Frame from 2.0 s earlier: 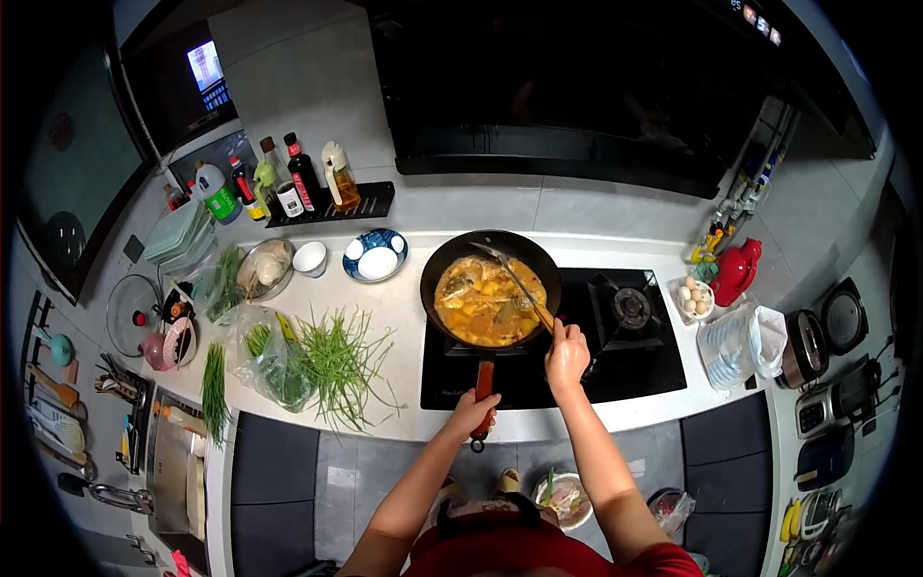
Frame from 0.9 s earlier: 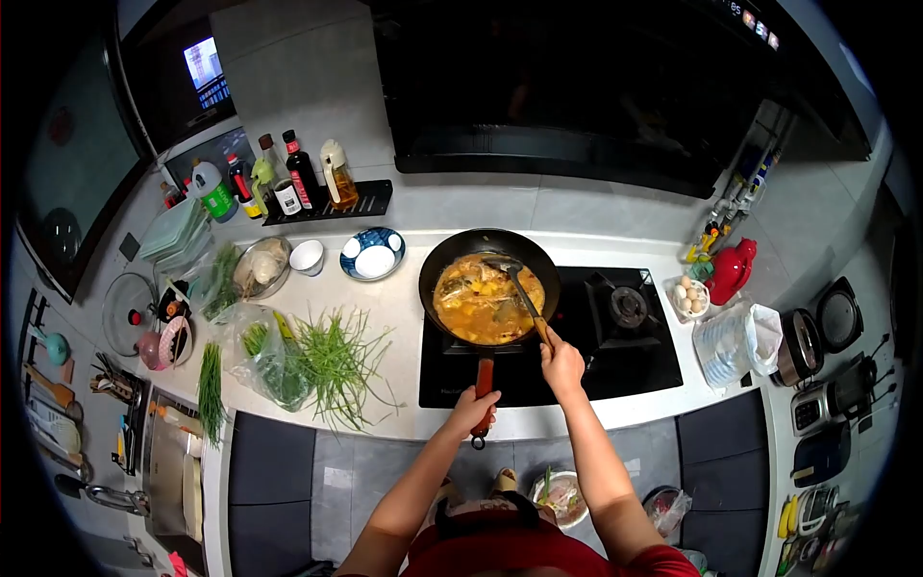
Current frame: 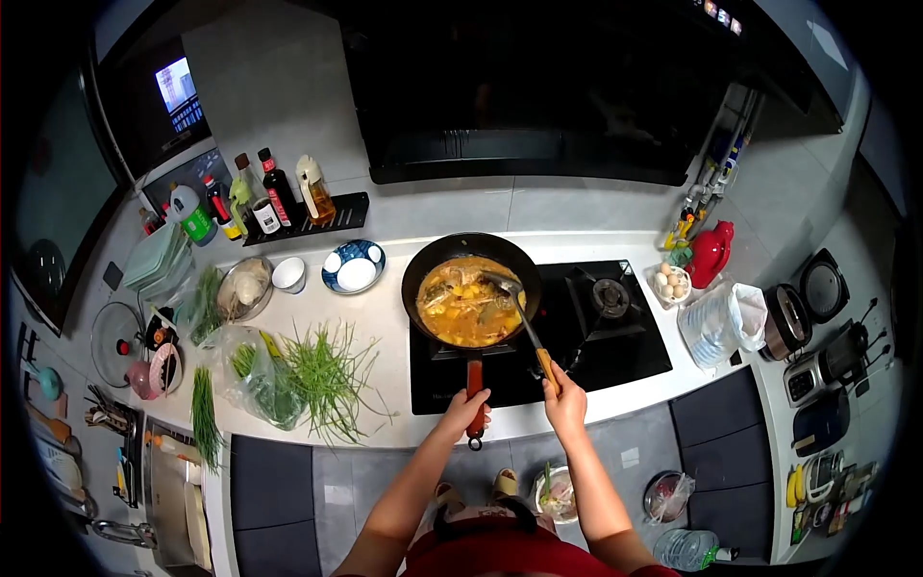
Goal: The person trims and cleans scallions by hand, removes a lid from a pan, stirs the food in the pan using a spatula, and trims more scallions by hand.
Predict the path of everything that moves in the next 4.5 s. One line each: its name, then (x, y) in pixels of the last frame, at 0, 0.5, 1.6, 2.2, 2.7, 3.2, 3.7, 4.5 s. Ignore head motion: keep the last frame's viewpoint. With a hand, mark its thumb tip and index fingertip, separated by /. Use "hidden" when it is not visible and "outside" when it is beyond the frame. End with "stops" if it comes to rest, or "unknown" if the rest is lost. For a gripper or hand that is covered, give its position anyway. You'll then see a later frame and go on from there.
metal spatula with wooden handle: (529, 330) (518, 330) (495, 312) (359, 324) (371, 316) stops
left hand: (487, 389)/(484, 397) (465, 385)/(468, 386) (442, 405)/(442, 400) (316, 416)/(319, 411) (300, 395)/(304, 391) (216, 405)/(218, 401) (130, 389)/(129, 383) (125, 377)/(122, 373)
right hand: (547, 381)/(554, 363) (535, 384)/(544, 367) (514, 381)/(515, 376) (364, 371)/(371, 366) (378, 362)/(382, 353) (214, 377)/(210, 368) (128, 365)/(130, 369) (113, 342)/(116, 345)

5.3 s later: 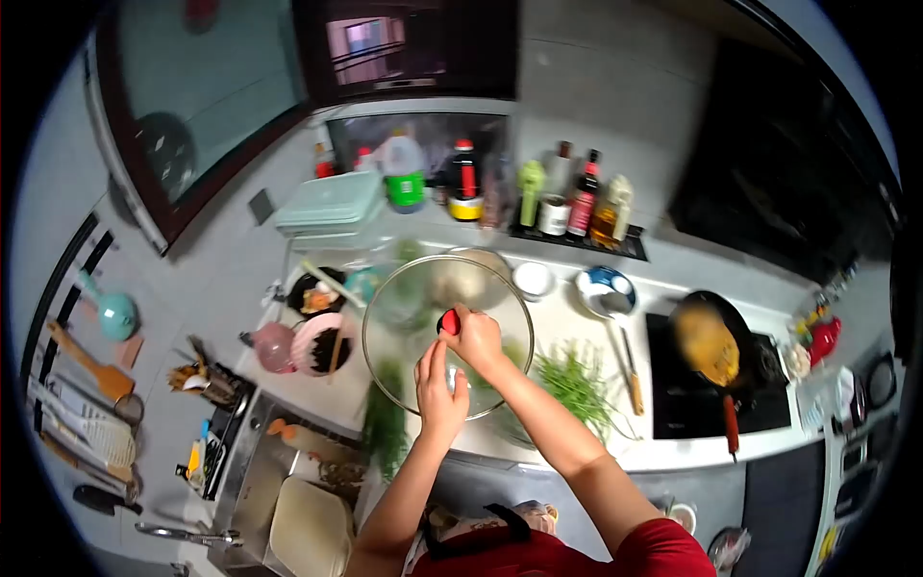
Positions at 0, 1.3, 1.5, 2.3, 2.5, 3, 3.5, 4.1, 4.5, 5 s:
glass pan lid with red knob: (448, 335) (721, 338) (721, 338) (714, 336) stops
handful of green scallions: hidden hidden hidden hidden hidden hidden (492, 371) (490, 350) (491, 352) (511, 345)
left hand: (458, 372)/(442, 341) (720, 363)/(717, 347) (719, 364)/(717, 348) (606, 416)/(602, 402) (525, 423)/(525, 409) (482, 424)/(482, 415) (467, 399)/(472, 386) (479, 359)/(471, 345) (493, 355)/(493, 352) (469, 331)/(474, 331)
right hand: (444, 332)/(455, 313) (724, 325)/(729, 324) (724, 325)/(729, 324) (608, 371)/(608, 362) (550, 385)/(544, 379) (496, 370)/(497, 369) (496, 373)/(506, 365) (488, 359)/(486, 353) (485, 364)/(497, 338) (509, 327)/(501, 329)

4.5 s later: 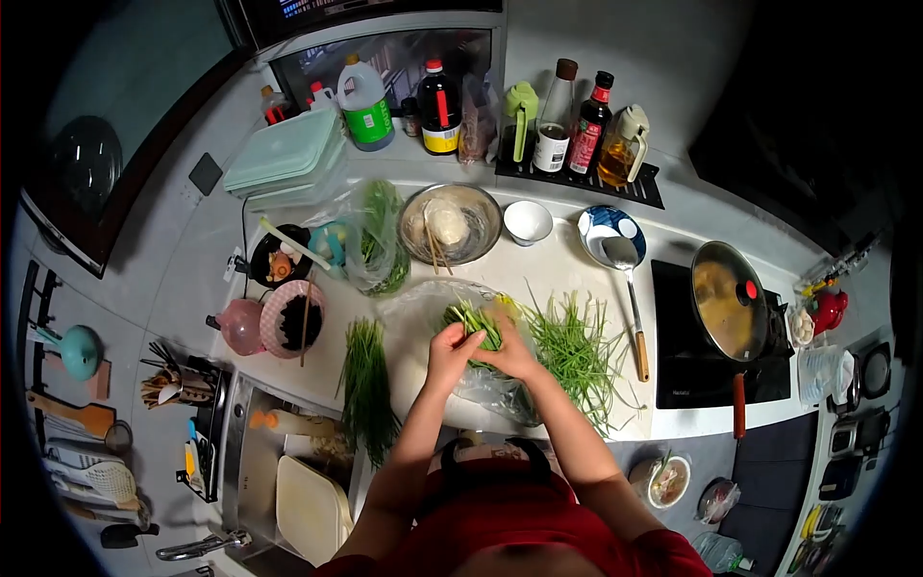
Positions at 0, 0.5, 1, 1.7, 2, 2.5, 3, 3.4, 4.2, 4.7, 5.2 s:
handful of green scallions: (479, 329) (503, 322) (496, 334) (534, 334) (508, 325) (535, 335) (612, 349) (634, 358) (636, 362) stops
left hand: (481, 334)/(481, 329) (450, 309)/(456, 306) (462, 309)/(468, 310) (389, 305)/(399, 310) (417, 305)/(428, 315) (530, 325)/(526, 320) (596, 321)/(597, 324) (610, 322)/(618, 324) (614, 342)/(611, 341) (608, 337)/(604, 333) (624, 350)/(620, 348)
right hand: (472, 344)/(486, 309) (500, 300)/(490, 301) (482, 328)/(480, 320) (543, 302)/(534, 305) (523, 288)/(510, 294) (542, 300)/(529, 306) (608, 329)/(599, 329) (626, 345)/(622, 346) (623, 357)/(621, 358) stops

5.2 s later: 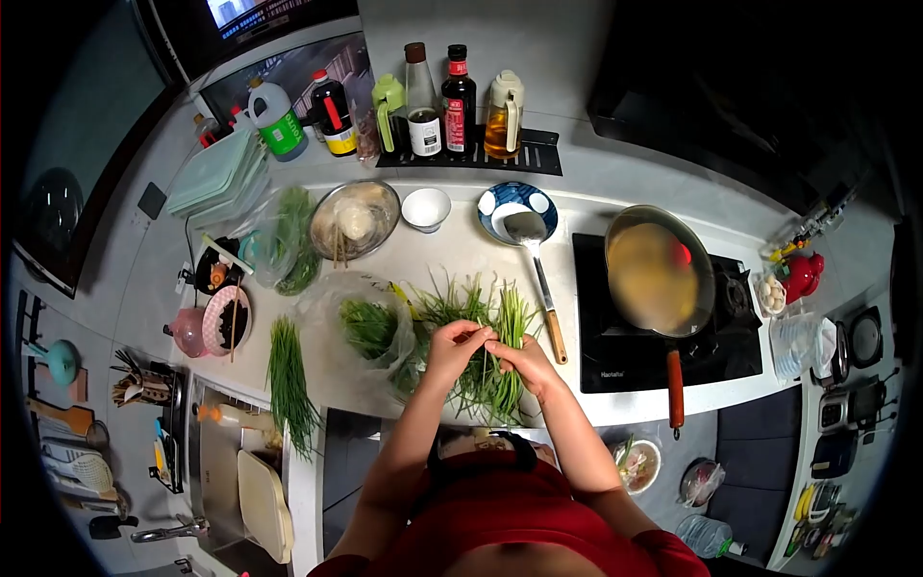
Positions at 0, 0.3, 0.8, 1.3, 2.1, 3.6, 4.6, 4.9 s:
left hand: (488, 330)/(489, 328) (457, 311)/(461, 317) (453, 311)/(464, 313) (474, 316)/(475, 326) (484, 328)/(482, 327) (481, 321)/(474, 326) (453, 299)/(464, 304) (490, 316)/(492, 324)

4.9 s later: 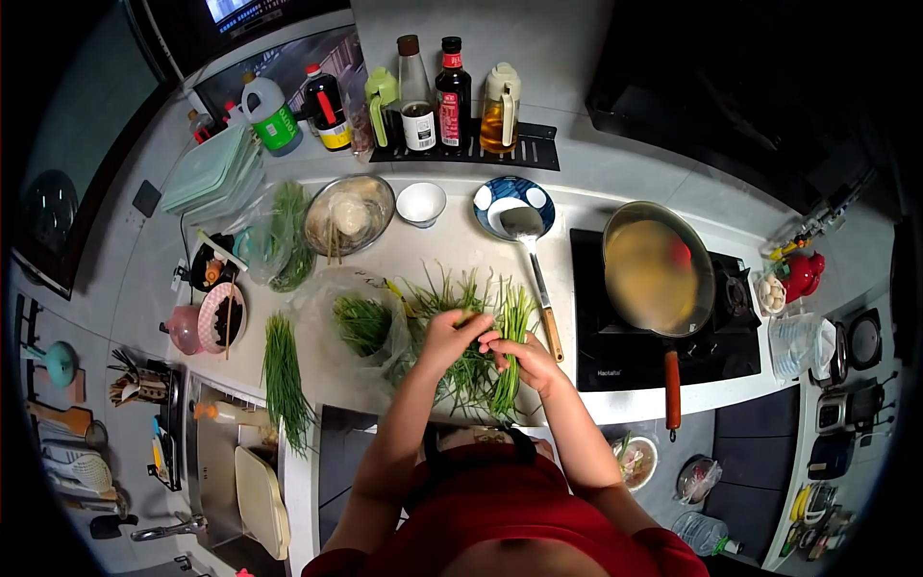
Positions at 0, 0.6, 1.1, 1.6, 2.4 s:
handful of green scallions: (509, 349) (529, 351) (511, 348) (505, 353) (535, 351)
left hand: (484, 316)/(485, 323) (414, 290)/(419, 293) (469, 316)/(465, 310) (479, 318)/(481, 317) (412, 291)/(421, 289)
right hand: (494, 343)/(483, 339) (518, 331)/(518, 333) (497, 333)/(494, 335) (494, 338)/(482, 340) (533, 318)/(525, 324)

